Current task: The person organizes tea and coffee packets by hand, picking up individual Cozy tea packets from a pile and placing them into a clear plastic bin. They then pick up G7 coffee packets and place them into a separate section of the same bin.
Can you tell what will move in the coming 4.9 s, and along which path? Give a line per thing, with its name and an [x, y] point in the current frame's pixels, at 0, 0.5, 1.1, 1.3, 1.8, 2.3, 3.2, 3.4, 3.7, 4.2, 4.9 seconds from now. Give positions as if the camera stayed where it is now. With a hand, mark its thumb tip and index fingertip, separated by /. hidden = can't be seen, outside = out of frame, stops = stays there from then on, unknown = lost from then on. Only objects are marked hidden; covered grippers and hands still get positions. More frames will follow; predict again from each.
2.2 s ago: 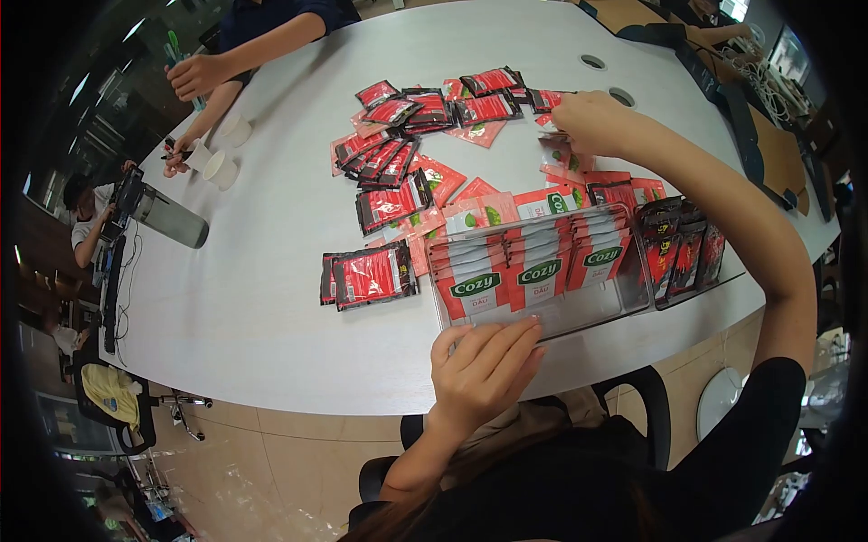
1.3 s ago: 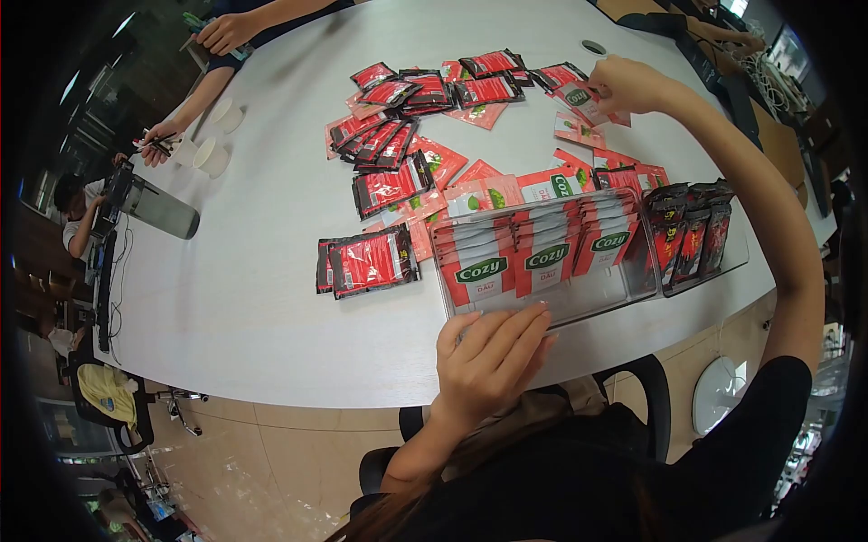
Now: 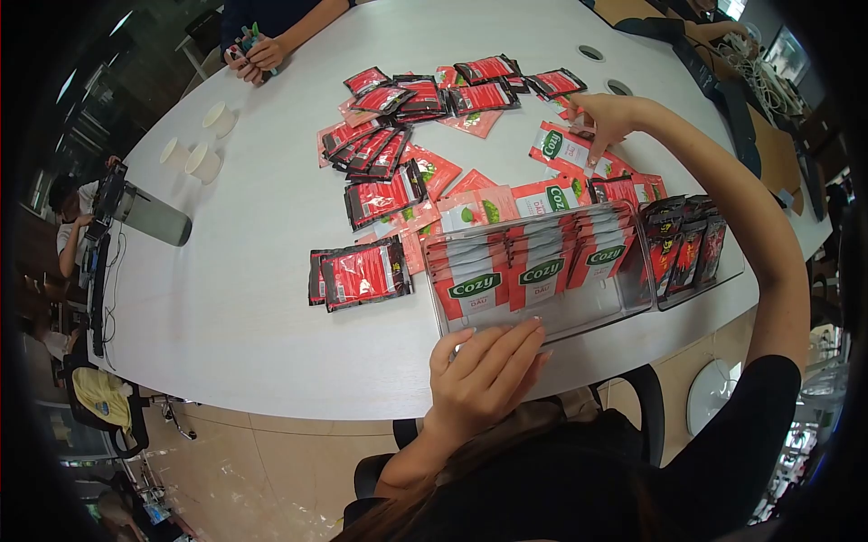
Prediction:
pink Cozy tea packet: [477, 210] [477, 210] [464, 204] [470, 182] [504, 169] [584, 280] [622, 328] [603, 282] [600, 261] [479, 314] [474, 310]
pink Cozy tea packet: hidden [576, 89] [554, 100] [544, 104] [514, 121] [468, 198] [388, 338] [380, 341] [379, 348] [398, 349] [432, 365]
pink Cozy tea packet: hidden hidden hidden hidden [536, 119] [488, 202] [393, 359] [364, 380] [350, 393] [363, 386] [389, 383]
left hand: [533, 350]/[536, 333] [534, 352]/[536, 334] [532, 354]/[535, 336] [533, 353]/[535, 338] [527, 354]/[535, 340] [554, 417]/[467, 379] [384, 363]/[363, 333] [374, 366]/[398, 356] [386, 361]/[392, 345] [404, 361]/[408, 350] [433, 367]/[425, 357]
right hand: [598, 168]/[580, 123] [595, 112]/[602, 95] [503, 214]/[499, 189] [516, 191]/[516, 164] [536, 152]/[538, 127] [612, 279]/[620, 250] [619, 322]/[620, 265] [601, 289]/[618, 231] [604, 281]/[612, 230] [499, 324]/[496, 309] [495, 364]/[489, 329]

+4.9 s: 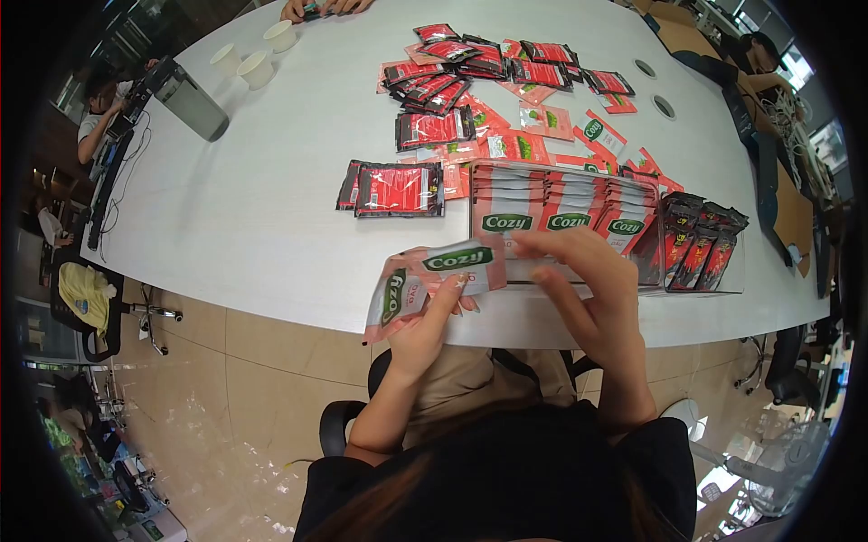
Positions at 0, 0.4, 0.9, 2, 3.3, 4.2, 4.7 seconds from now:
pink Cozy tea packet: [461, 267] [569, 227] [564, 244] stops
pink Cozy tea packet: [399, 298] [410, 309] [403, 302] [529, 316] [624, 238] stops
left hand: [454, 280]/[449, 268] [422, 293]/[455, 245] [419, 293]/[441, 234] [515, 321]/[512, 295] [520, 419]/[532, 380] [499, 293]/[516, 267] [498, 299]/[517, 272]
right hand: [522, 278]/[527, 238] [600, 236]/[610, 214] [601, 230]/[610, 210] [537, 330]/[541, 286] [583, 299]/[586, 251] [638, 138]/[635, 136] [613, 145]/[622, 124]

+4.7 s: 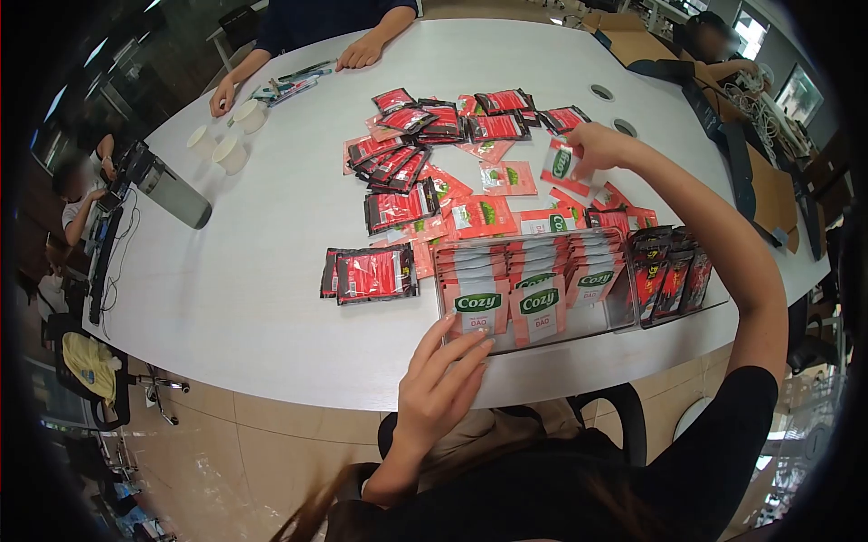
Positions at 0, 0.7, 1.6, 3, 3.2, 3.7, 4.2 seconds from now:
red Cozy tea packet: [568, 165] [486, 215] [436, 187] [418, 189] [440, 191] [452, 158] [441, 379]
red Cozy tea packet: [446, 186] [446, 186] hidden hidden hidden [415, 186] hidden
red and black coffee packet stack: [370, 272] [370, 272] [370, 272] [359, 286] [351, 289] [349, 290] [360, 294]
left hand: [476, 368]/[488, 344] [477, 368]/[488, 344] [478, 367]/[488, 343] [431, 323]/[411, 280] [433, 323]/[409, 277] [431, 323]/[416, 277] [469, 453]/[424, 371]
right hand: [577, 187]/[583, 162] [500, 222]/[478, 181] [429, 207]/[440, 192] [423, 218]/[423, 191] [436, 214]/[440, 195] [438, 180]/[441, 161] [466, 370]/[429, 342]

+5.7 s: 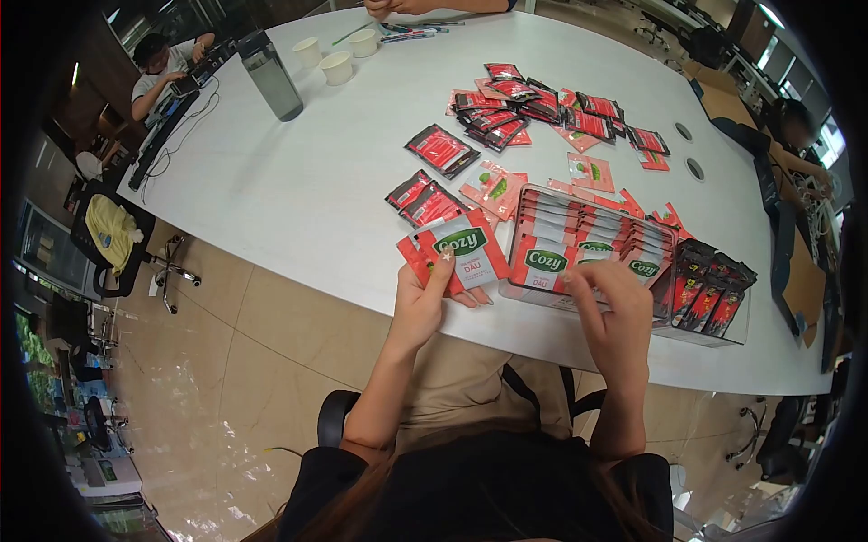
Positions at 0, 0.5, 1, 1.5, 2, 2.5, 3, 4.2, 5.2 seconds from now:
red Cozy tea packet: [464, 252] [472, 262] [537, 271] [597, 272] stops
red Cozy tea packet: [420, 255] [420, 262] [450, 273] [469, 291] [485, 284] [543, 367] [641, 279] stops
left hand: [445, 251]/[470, 258] [455, 260]/[473, 263] [472, 282]/[482, 278] [484, 298]/[487, 282] [482, 294]/[487, 266] [526, 331]/[542, 310] [508, 298]/[523, 283] [508, 307]/[524, 284] outside
right hand: [562, 284]/[574, 277] [528, 301]/[537, 271] [562, 275]/[571, 259] [610, 279]/[624, 261] [566, 303]/[578, 276] [580, 353]/[584, 338] [658, 279]/[669, 257] [548, 310]/[557, 272] unknown

